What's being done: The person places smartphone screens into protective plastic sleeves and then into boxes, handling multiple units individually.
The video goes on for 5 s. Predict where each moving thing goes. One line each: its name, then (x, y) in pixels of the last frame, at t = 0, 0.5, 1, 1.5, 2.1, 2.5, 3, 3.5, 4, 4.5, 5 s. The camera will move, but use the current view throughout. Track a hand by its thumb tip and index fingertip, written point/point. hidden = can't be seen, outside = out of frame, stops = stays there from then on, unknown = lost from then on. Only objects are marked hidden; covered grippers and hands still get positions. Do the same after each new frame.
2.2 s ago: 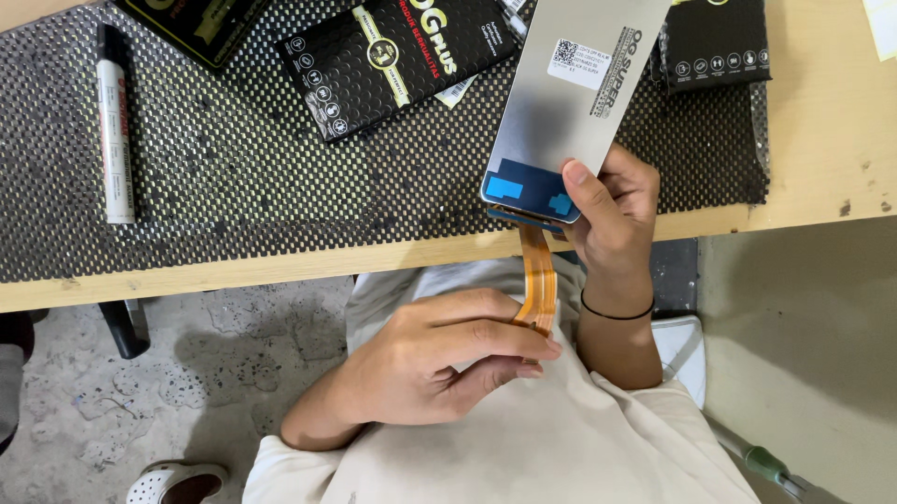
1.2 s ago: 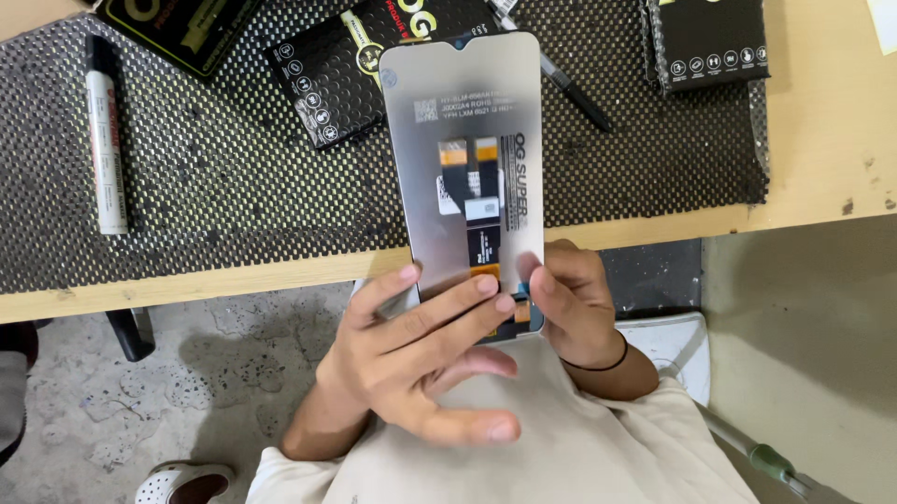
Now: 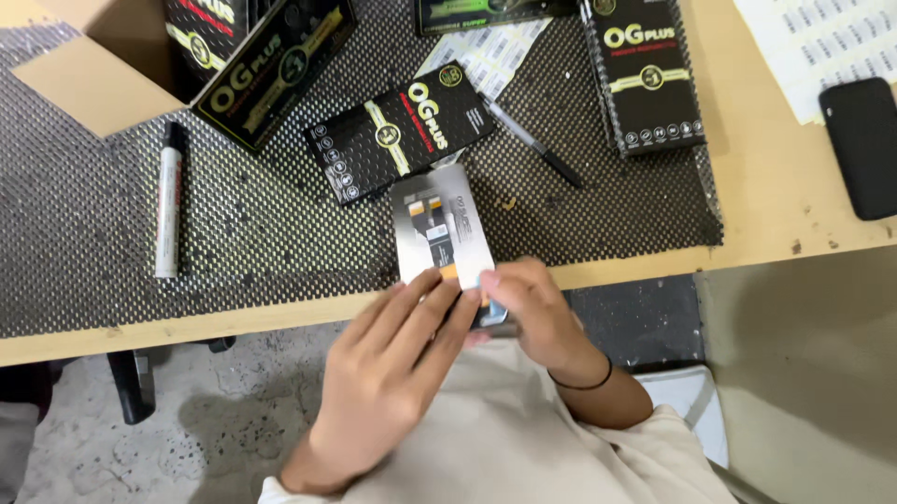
smartphone screen with flex cable: (446, 241) (439, 208) (510, 199) (459, 162) (490, 186) (498, 202) (483, 203) (476, 193) (521, 238) (533, 234) (512, 180)
clear OG Plus protective film: hidden (439, 208) (510, 199) (533, 270) (538, 285) (528, 318) (521, 302) (539, 271) (516, 212) (529, 220) (520, 183)
left hand: (477, 333)/(474, 291) (373, 252)/(371, 237) (483, 275)/(464, 201) (459, 262)/(422, 200) (459, 291)/(429, 217) (456, 303)/(432, 234) (453, 304)/(422, 231) (449, 290)/(419, 226) (455, 262)/(465, 211) (446, 248)/(472, 226) (430, 236)/(461, 224)
right hand: (496, 298)/(485, 281) (537, 204)/(538, 184) (554, 179)/(558, 189) (628, 234)/(633, 230) (638, 232)/(623, 235) (641, 300)/(628, 296) (622, 282)/(614, 271) (635, 206)/(629, 201) (589, 121)/(590, 144) (617, 125)/(619, 140) (604, 117)/(605, 130)

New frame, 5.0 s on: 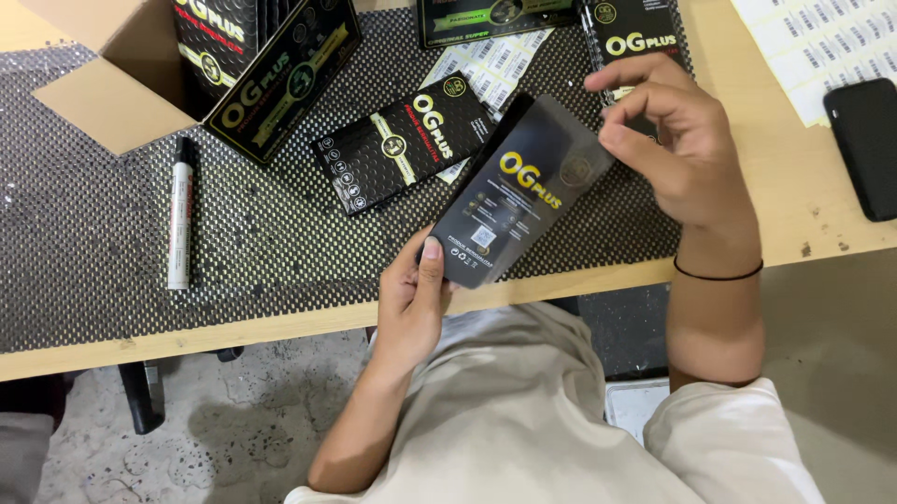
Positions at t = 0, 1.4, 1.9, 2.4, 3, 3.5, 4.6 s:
smartphone screen with flex cable: (513, 189) (497, 186) (550, 82) outside hidden hidden hidden
clear OG Plus protective film: (521, 192) (497, 186) (550, 82) outside hidden hidden hidden
black OG Plus screen box: (404, 144) (404, 144) (404, 144) (422, 120) (430, 99) outside hidden
left hand: (433, 246)/(463, 233) (421, 251)/(440, 213) (438, 173)/(461, 114) (475, 145)/(427, 67) (488, 132)/(421, 29) (465, 119)/(428, 52) (509, 163)/(480, 71)
right hand: (604, 126)/(605, 139) (557, 136)/(546, 95) (615, 49)/(605, 40) outside (516, 105)/(515, 35) outside outside

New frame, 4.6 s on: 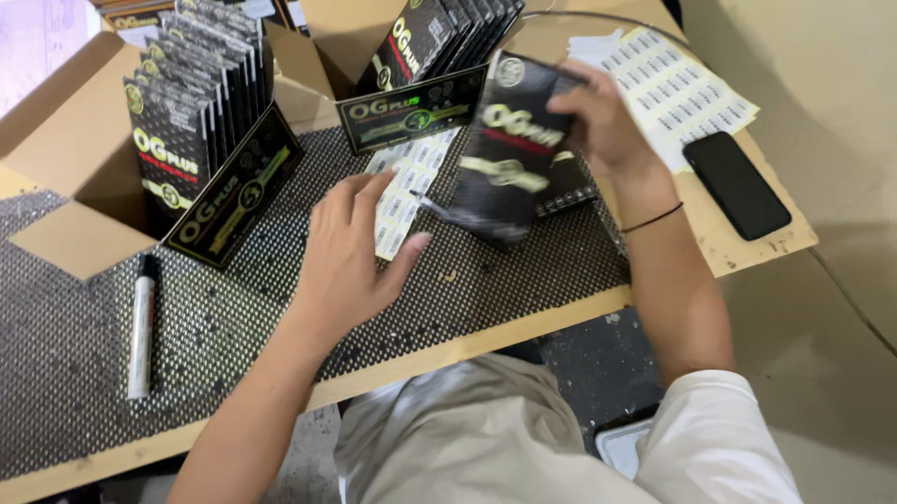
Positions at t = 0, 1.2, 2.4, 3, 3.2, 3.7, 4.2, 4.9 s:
black OG Plus screen box: (513, 147) (354, 225) (334, 252) stops
smartphone screen with flex cable: hidden (522, 106) (444, 262) (464, 253) (464, 253) (456, 254) (444, 255) (429, 256)
left hand: (424, 238)/(391, 172) (414, 266)/(346, 176) (451, 382)/(475, 384) (456, 391)/(445, 384) (449, 390)/(443, 386) (437, 381)/(453, 390) (449, 378)/(448, 391) (461, 370)/(436, 370)
right hand: (547, 101)/(535, 85) (579, 69)/(564, 81) (474, 289)/(455, 274) (489, 285)/(499, 312) (489, 290)/(498, 313) (482, 291)/(482, 309) (468, 292)/(476, 314) (452, 289)/(452, 309)

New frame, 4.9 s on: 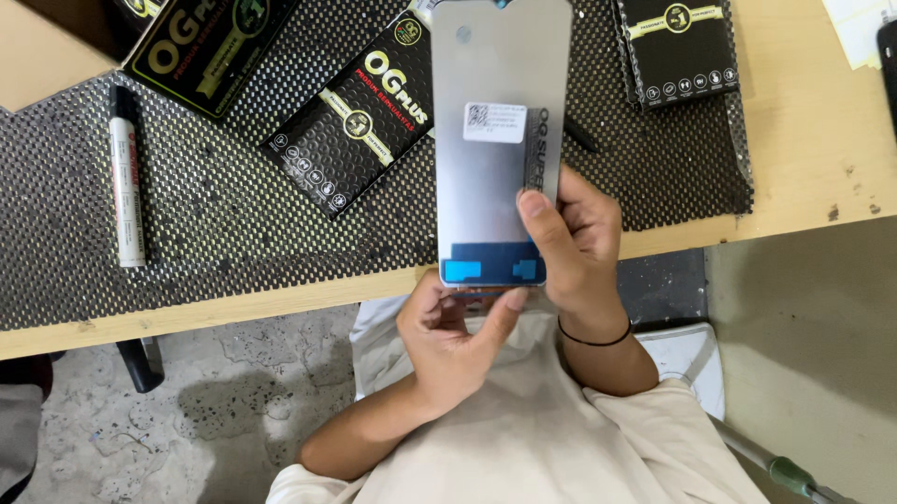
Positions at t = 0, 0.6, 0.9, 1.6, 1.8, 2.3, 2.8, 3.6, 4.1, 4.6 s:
smartphone screen with flex cable: (498, 140) (585, 89) (583, 91) (586, 91) (586, 91) (584, 90) (586, 89) (594, 84) (586, 92) (504, 187)
left hand: (514, 295)/(482, 289) (494, 353)/(495, 330) (520, 409)/(524, 382) (556, 428)/(560, 396) (555, 420)/(558, 397) (552, 405)/(544, 385) (527, 385)/(554, 380) (528, 425)/(524, 397) (499, 434)/(509, 401) (511, 354)/(520, 373)
right hand: (527, 195)/(519, 219) (602, 136)/(587, 156) (601, 134)/(582, 141) (604, 138)/(598, 172) (605, 136)/(597, 174) (601, 136)/(582, 116) (603, 137)/(591, 94) (610, 138)/(596, 99) (608, 150)/(587, 171) (548, 246)/(525, 249)

